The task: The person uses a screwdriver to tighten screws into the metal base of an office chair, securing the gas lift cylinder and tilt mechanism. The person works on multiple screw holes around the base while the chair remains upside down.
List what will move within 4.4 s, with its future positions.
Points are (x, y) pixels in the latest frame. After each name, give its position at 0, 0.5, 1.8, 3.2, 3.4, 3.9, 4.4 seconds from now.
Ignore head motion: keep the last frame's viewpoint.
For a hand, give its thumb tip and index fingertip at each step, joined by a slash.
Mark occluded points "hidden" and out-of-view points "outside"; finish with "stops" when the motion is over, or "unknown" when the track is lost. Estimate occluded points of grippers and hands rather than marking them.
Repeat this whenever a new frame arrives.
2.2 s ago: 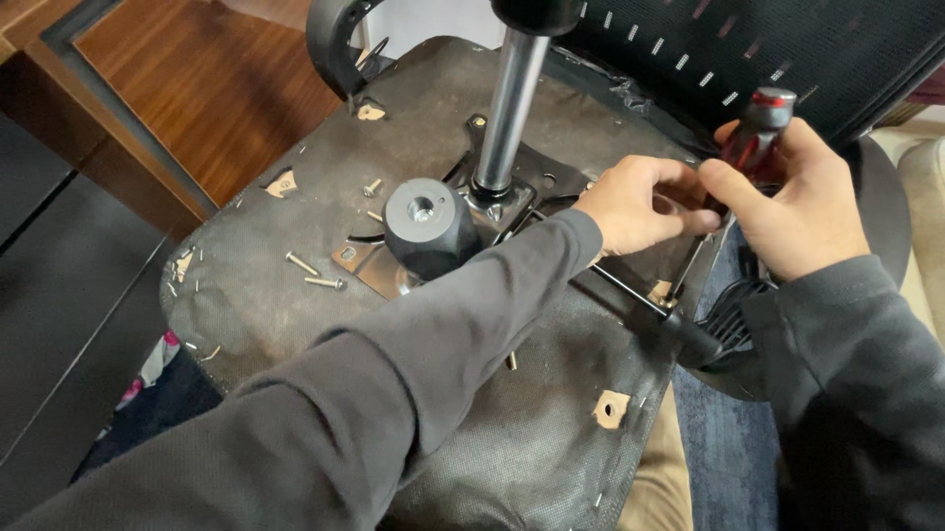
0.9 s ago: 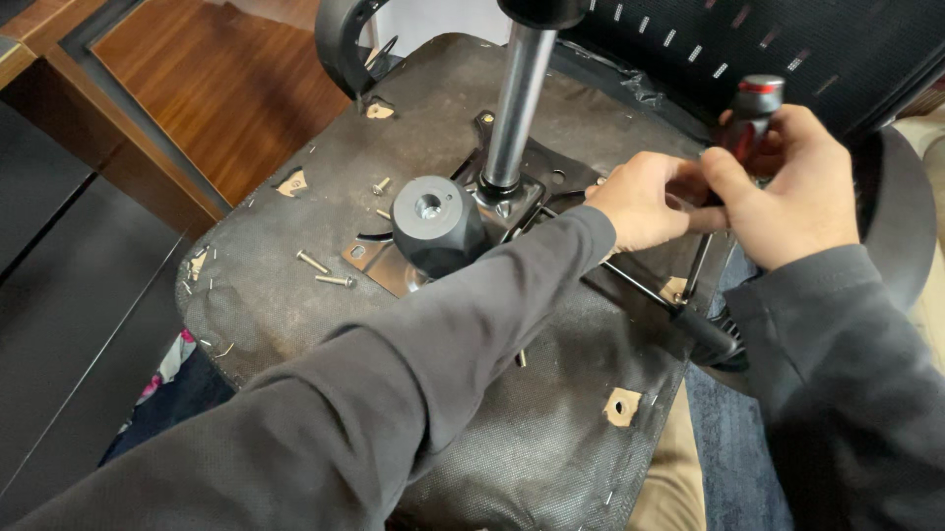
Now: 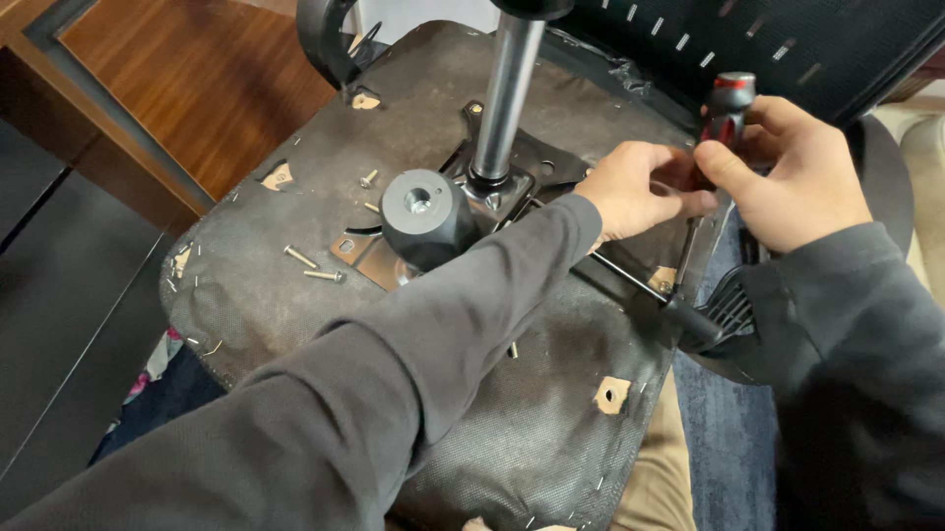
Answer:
red and black screwdriver: (718, 150) (708, 154) (676, 114) (637, 137) (637, 139) (641, 116) (539, 261)
silver screw: (669, 294) (671, 292) (669, 292) (649, 282) (645, 282) hidden hidden
left hand: (714, 204)/(707, 183) (710, 209)/(709, 188) (678, 127)/(698, 141) (657, 132)/(656, 161) (657, 136)/(658, 162) (657, 133)/(659, 162) (537, 283)/(535, 290)
right hand: (706, 152)/(715, 115) (702, 155)/(713, 114) (766, 118)/(758, 118) (649, 289)/(676, 269) (652, 287)/(683, 258) (658, 272)/(680, 247) (654, 269)/(687, 264)

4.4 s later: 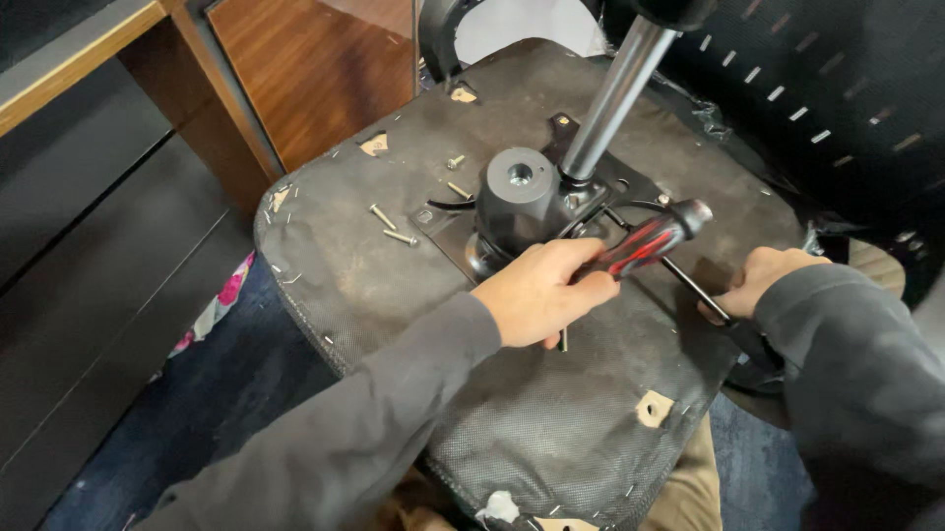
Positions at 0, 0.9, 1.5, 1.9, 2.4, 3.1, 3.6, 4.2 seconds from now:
red and black screwdriver: (617, 263) (575, 260) (570, 264) (603, 280) (649, 281) (634, 271) (625, 264) (650, 269)
black office chair with gas lift: (520, 248) (520, 248) (520, 248) (520, 248) (520, 248) (520, 248) (520, 248) (568, 225)
silver screw: hidden (698, 225) (625, 265) (623, 253) (620, 238) stops
left hand: (614, 281)/(607, 290) (570, 279)/(577, 289) (572, 284)/(578, 291) (583, 286)/(583, 298) (480, 219)/(452, 152) (498, 234)/(480, 186) (468, 207)/(472, 179) (518, 254)/(514, 194)
right hand: (707, 305)/(740, 307) (695, 209)/(696, 208) (622, 253)/(612, 260) (618, 250)/(602, 256) (661, 241)/(635, 260) (632, 269)/(631, 293) (617, 265)/(622, 261) (638, 269)/(654, 270)

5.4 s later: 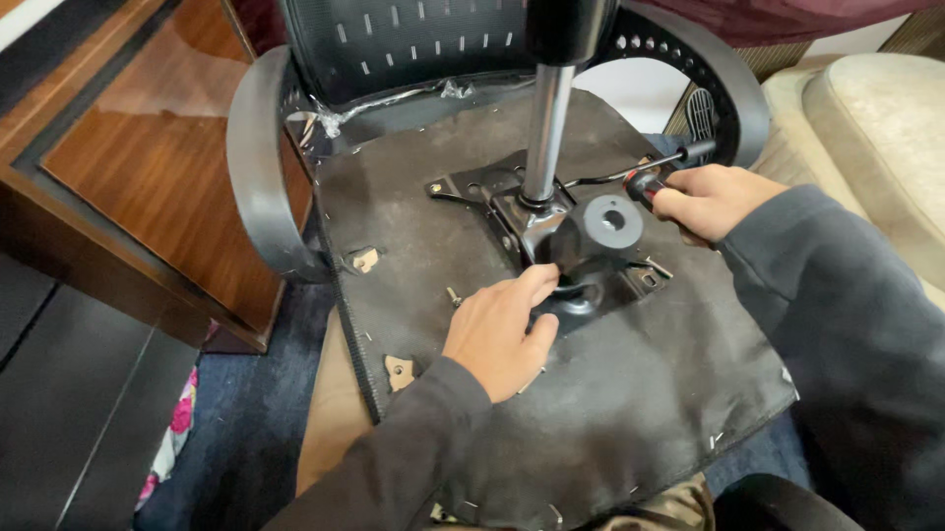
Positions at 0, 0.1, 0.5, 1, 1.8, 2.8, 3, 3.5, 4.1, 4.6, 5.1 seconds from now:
red and black screwdriver: (659, 195) (655, 186) (704, 222) (710, 210) (570, 169) (486, 240) (479, 231) (497, 126) (486, 131) (460, 120) (476, 128)
black office chair with gas lift: (558, 263) (562, 262) (571, 264) (544, 263) (476, 229) (554, 249) (550, 244) (545, 237) stops
left hand: (548, 319)/(551, 274) (563, 323)/(564, 266) (396, 256)/(407, 235) (307, 227)/(276, 233) (325, 294)/(251, 258) (419, 237)/(425, 202) (429, 233)/(422, 203) (439, 224)/(431, 202) (439, 221)/(428, 202) (436, 210)/(436, 192) (416, 228)/(442, 194)
right hand: (655, 199)/(669, 224) (655, 193)/(658, 215) (702, 194)/(705, 205) (694, 203)/(721, 193) (549, 177)/(570, 150) (477, 253)/(500, 215) (459, 243)/(481, 202) (478, 107)/(508, 111) (473, 123)/(493, 116) (452, 131)/(477, 97) (461, 146)/(480, 110)

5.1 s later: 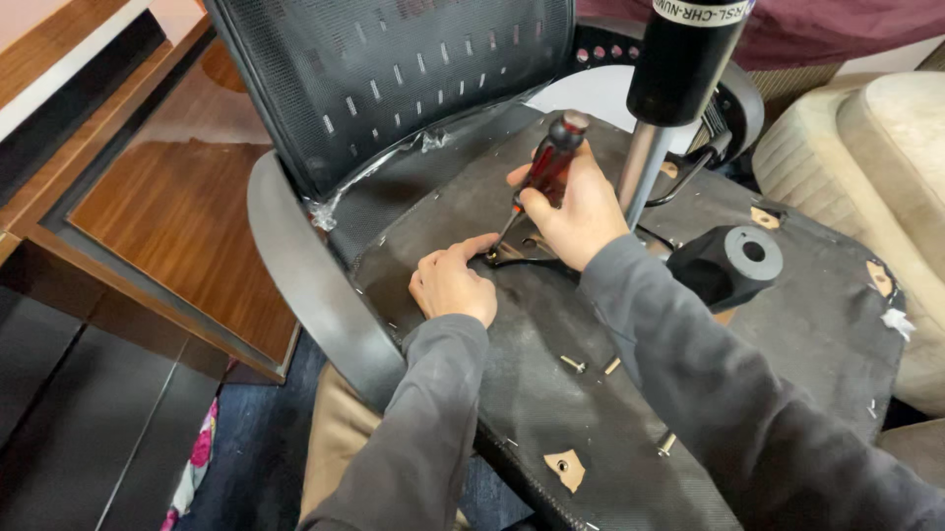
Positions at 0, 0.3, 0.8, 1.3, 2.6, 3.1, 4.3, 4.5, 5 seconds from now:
red and black screwdriver: (540, 177) (540, 166) (547, 171) (535, 167) (518, 164) (522, 162) (539, 171) (514, 174) (519, 170)
left hand: (471, 279)/(495, 241) (474, 275)/(492, 243) (476, 275)/(491, 244) (476, 272)/(492, 244) (512, 269)/(487, 250) (506, 268)/(477, 245) (505, 258)/(483, 245) stops
right hand: (526, 197)/(543, 159) (531, 186)/(549, 146) (527, 188)/(548, 152) (513, 188)/(526, 154) (501, 192)/(513, 151) (515, 187)/(534, 126) (517, 198)/(547, 172) (504, 208)/(502, 178) (498, 194)/(505, 164)

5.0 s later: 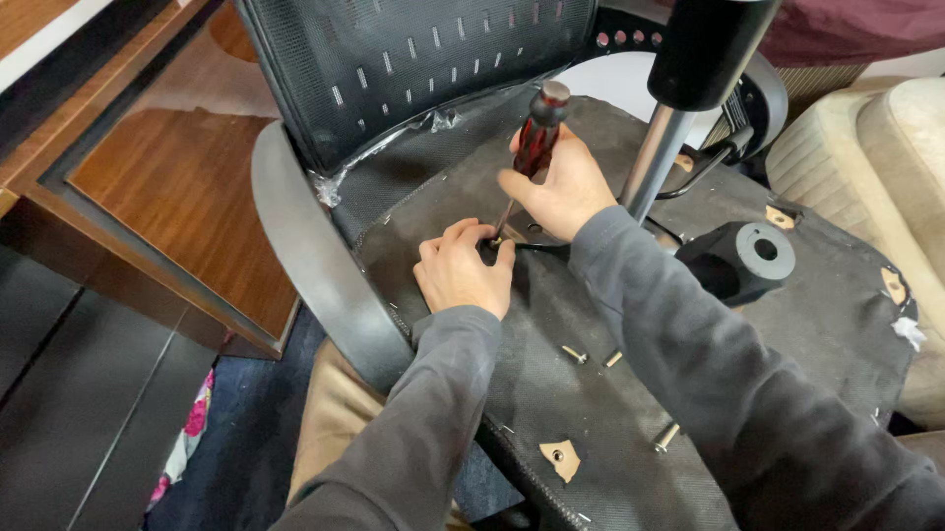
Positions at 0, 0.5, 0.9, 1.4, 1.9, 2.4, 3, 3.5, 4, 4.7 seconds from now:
red and black screwdriver: (529, 153) (543, 157) (533, 152) (544, 152) (531, 150) (519, 151) (508, 146) (533, 158) stops
right hand: (506, 177)/(515, 146) (516, 171)/(539, 143) (508, 161)/(528, 124) (524, 158)/(543, 123) (507, 162)/(519, 125) (496, 159)/(526, 118) (496, 159)/(517, 110) (516, 166)/(537, 127) (518, 167)/(536, 125) (507, 169)/(522, 136)

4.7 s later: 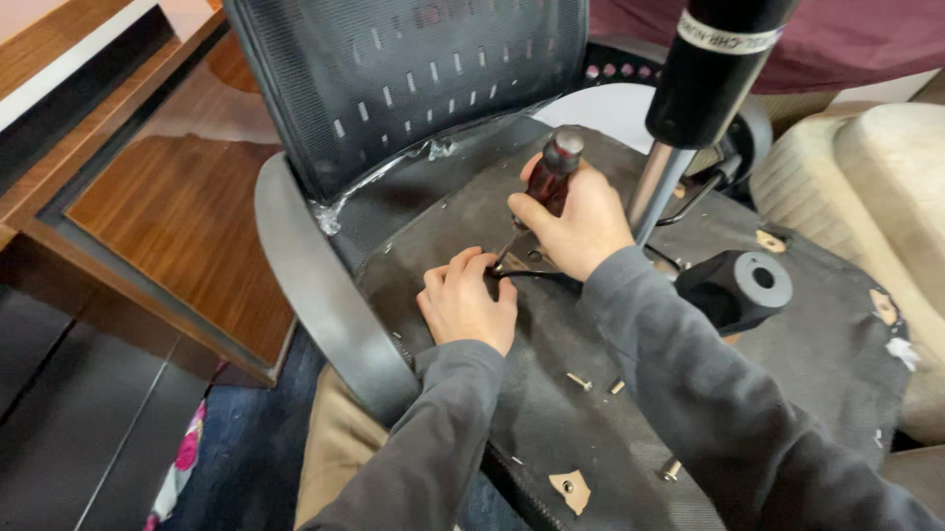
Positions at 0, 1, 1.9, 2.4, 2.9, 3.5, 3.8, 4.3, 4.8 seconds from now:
red and black screwdriver: (542, 192) (519, 193) (536, 186) (538, 183) (534, 180) (518, 182) (525, 186) (535, 189) (525, 173)
right hand: (512, 204)/(526, 173) (515, 205)/(525, 166) (509, 186)/(534, 155) (513, 182)/(542, 144) (511, 180)/(541, 139) (512, 188)/(532, 142) (520, 188)/(540, 147) (525, 190)/(554, 152) (506, 175)/(530, 137)

